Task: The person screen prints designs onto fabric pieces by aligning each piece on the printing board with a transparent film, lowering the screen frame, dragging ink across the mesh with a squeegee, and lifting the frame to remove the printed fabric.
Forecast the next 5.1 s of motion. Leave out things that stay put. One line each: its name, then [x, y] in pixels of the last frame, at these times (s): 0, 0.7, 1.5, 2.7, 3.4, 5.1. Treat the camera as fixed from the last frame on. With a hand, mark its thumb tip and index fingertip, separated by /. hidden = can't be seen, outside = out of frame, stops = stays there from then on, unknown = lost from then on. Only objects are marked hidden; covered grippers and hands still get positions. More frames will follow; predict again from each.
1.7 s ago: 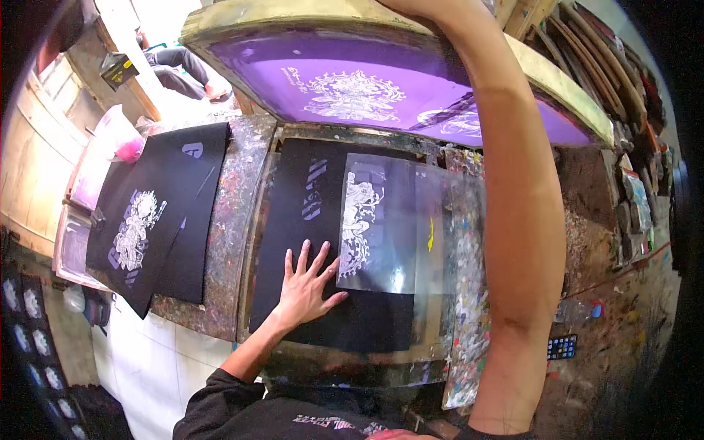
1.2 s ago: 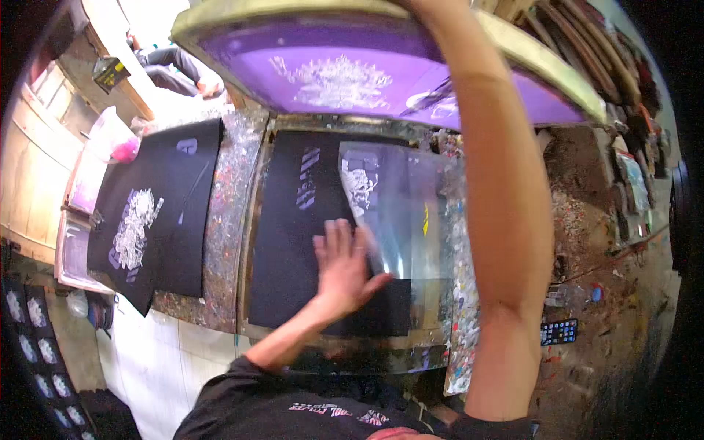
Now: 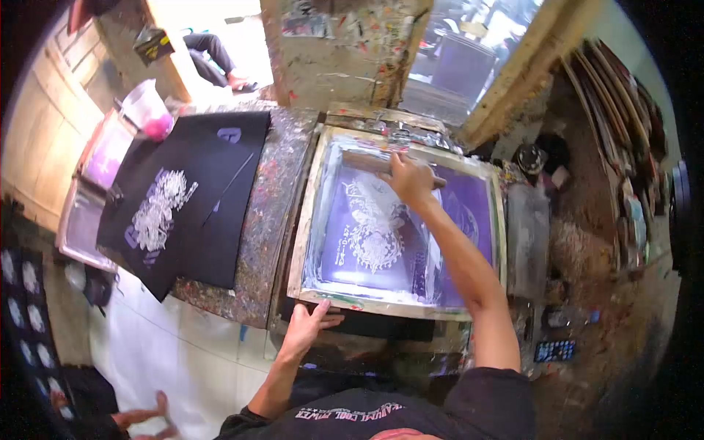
wooden screen frame with purple mesh: [398, 223] [395, 221] [397, 228] [457, 104] [468, 123] hidden
wooden squeegee: [387, 167] [384, 265] [380, 288] [441, 7] [483, 38] hidden
transparent film with white design: [528, 240] [528, 240] [528, 240] [528, 240] [471, 227] [526, 246]
black fabric piece: [368, 324] [368, 324] [368, 324] [288, 225] [180, 202] [180, 202]
left hand: [327, 300]/[329, 301] [326, 298]/[329, 309] [326, 297]/[328, 305] [164, 193]/[160, 187] [476, 312]/[490, 287] unknown
right hand: [381, 174]/[393, 159] [389, 256]/[392, 256] [385, 283]/[386, 281] [432, 6]/[476, 17] [432, 26]/[474, 40] unknown

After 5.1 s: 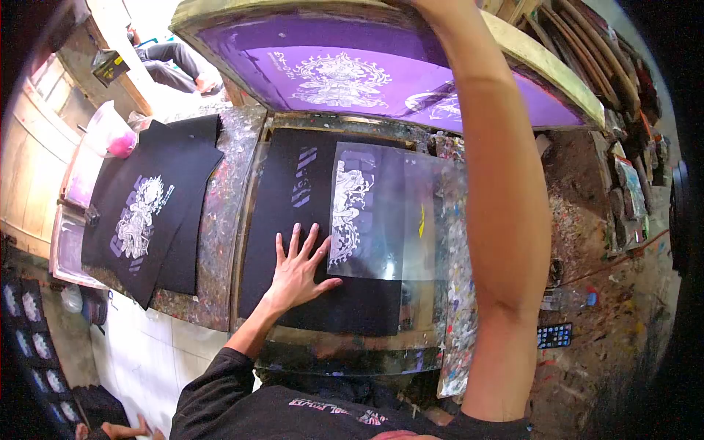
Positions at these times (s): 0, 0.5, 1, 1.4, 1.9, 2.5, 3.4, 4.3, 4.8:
wooden screen frame with purple mesh: hidden [444, 194] [360, 223] [359, 220] [350, 212] [344, 211] [348, 137] [348, 71] [375, 66]
wooden squeegee: hidden [345, 122] [326, 261] [334, 175] [325, 184] [336, 182] [317, 55] outside outside
black fabric piece: hidden [323, 322] [323, 322] [323, 322] [323, 322] [323, 322] [320, 237] [111, 236] [111, 236]
black fabric piece: [185, 247] [185, 247] [185, 247] [185, 247] [185, 247] [185, 247] [185, 247] [185, 247] [155, 207]

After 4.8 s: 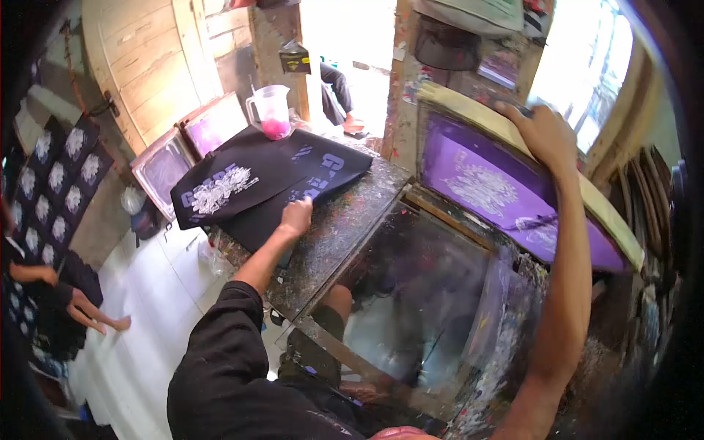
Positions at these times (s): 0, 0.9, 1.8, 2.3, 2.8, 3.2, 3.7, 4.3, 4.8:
wooden screen frame with purple mesh: [517, 187] [523, 192] [523, 189] [523, 189] [523, 189] [551, 246] [450, 293] [444, 280] [442, 280]
wooden squeegee: [526, 112] [531, 123] hidden hidden hidden [517, 176] [411, 326] [430, 271] [414, 310]
transparent film with white design: [495, 313] [488, 306] [469, 295] [469, 295] [473, 298] [545, 337] stops
black fabric piece: [292, 192] [397, 286] [423, 285] [421, 283] [419, 282] [377, 348] stops
left hand: [308, 207]/[306, 203] [466, 362]/[480, 348] [414, 325]/[424, 296] unknown
right hand: [499, 105]/[535, 130] [500, 111]/[530, 125] [508, 102]/[530, 112] unknown

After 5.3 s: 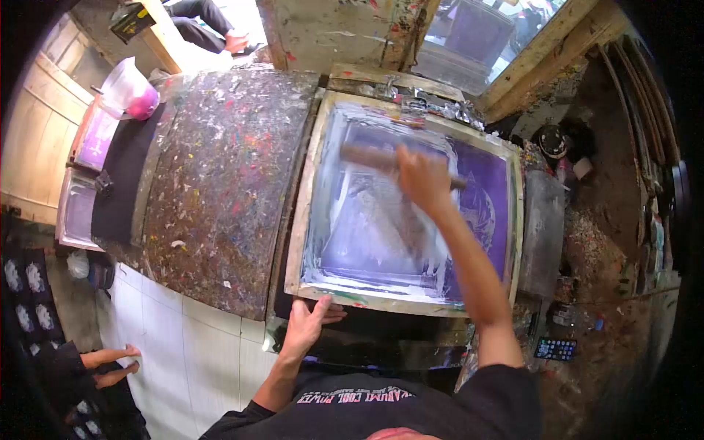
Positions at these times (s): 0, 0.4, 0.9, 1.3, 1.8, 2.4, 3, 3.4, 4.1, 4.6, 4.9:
wooden screen frame with purple mesh: [405, 207] [423, 223] [529, 133] [521, 84] [506, 77] [530, 87] [533, 92] [530, 93] [460, 241] [419, 218] [408, 208]
wooden squeegee: [400, 167] [390, 291] [512, 25] [522, 8] outside outside hidden hidden [399, 275] [406, 150] [388, 201]
transparent film with white design: [543, 233] [543, 233] hidden hidden hidden [449, 219] [543, 235] stops
black fabric piece: [374, 328] [374, 328] [376, 224] [339, 222] [166, 195] [170, 189] stops
black fabric piece: hidden hidden hidden [463, 221] [463, 221] [389, 234] [394, 224] [393, 225] [370, 321] stops
left hand: [326, 295]/[327, 297] [327, 298]/[321, 301] [342, 113]/[341, 100] [201, 136]/[198, 131] [174, 267]/[149, 269] [392, 280]/[390, 240] [393, 277]/[390, 235] [399, 280]/[392, 233] [321, 297]/[318, 273] [326, 299]/[330, 294] [324, 296]/[329, 297]
right hand: [394, 167]/[406, 157] [383, 296]/[391, 287] [481, 15]/[535, 30] outside outside outside outside outside [393, 279]/[399, 269] [397, 155]/[403, 145] [383, 214]/[395, 189]

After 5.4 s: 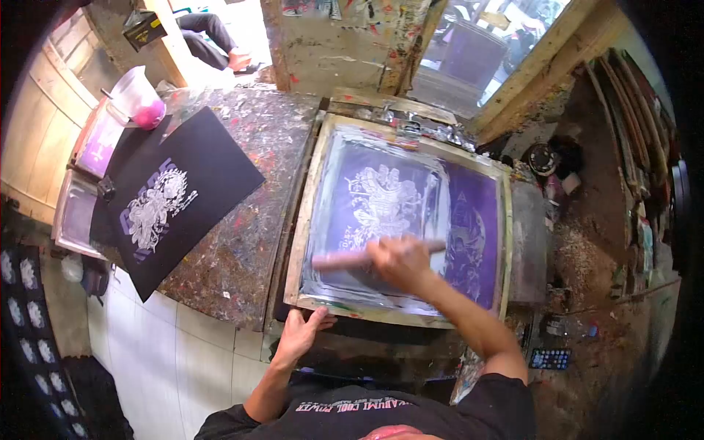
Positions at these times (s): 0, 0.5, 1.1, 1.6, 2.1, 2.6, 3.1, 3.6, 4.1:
wooden screen frame with purple mesh: [401, 222] [400, 225] [439, 244] [521, 148] [532, 108] [527, 84] [510, 78] [509, 77] [506, 85]
wooden squeegee: [380, 255] [399, 187] [403, 308] [509, 53] [513, 1] outside outside outside outside
black fabric piece: [368, 333] [368, 333] [368, 333] [368, 333] [368, 333] [368, 333] [379, 233] [321, 224] [183, 216]
left hand: [324, 308]/[326, 308] [323, 305]/[326, 305] [321, 309]/[328, 313] outside unknown
right hand: [378, 254]/[375, 248] [383, 188]/[402, 180] [373, 315]/[407, 297] [474, 25]/[518, 47] outside/[508, 16] outside/[506, 6] outside/[501, 10] outside/[503, 5] outside/[502, 1]

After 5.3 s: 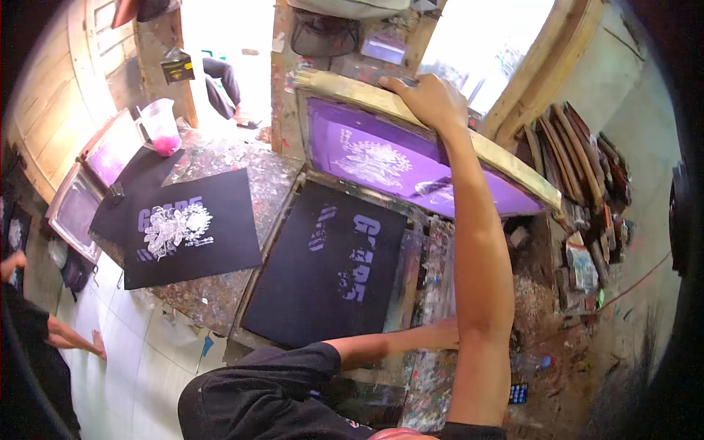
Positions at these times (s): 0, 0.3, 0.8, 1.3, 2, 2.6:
wooden screen frame with purple mesh: [420, 152] [417, 164] [415, 158] [415, 210] [410, 281] [356, 269]
wooden squeegee: [412, 86] [420, 95] [426, 97] [402, 161] [359, 262] [353, 245]
black fabric piece: [328, 269] [328, 272] hidden hidden [322, 341] [322, 341]
left hand: [465, 343]/[477, 328] [338, 318]/[339, 291] unknown

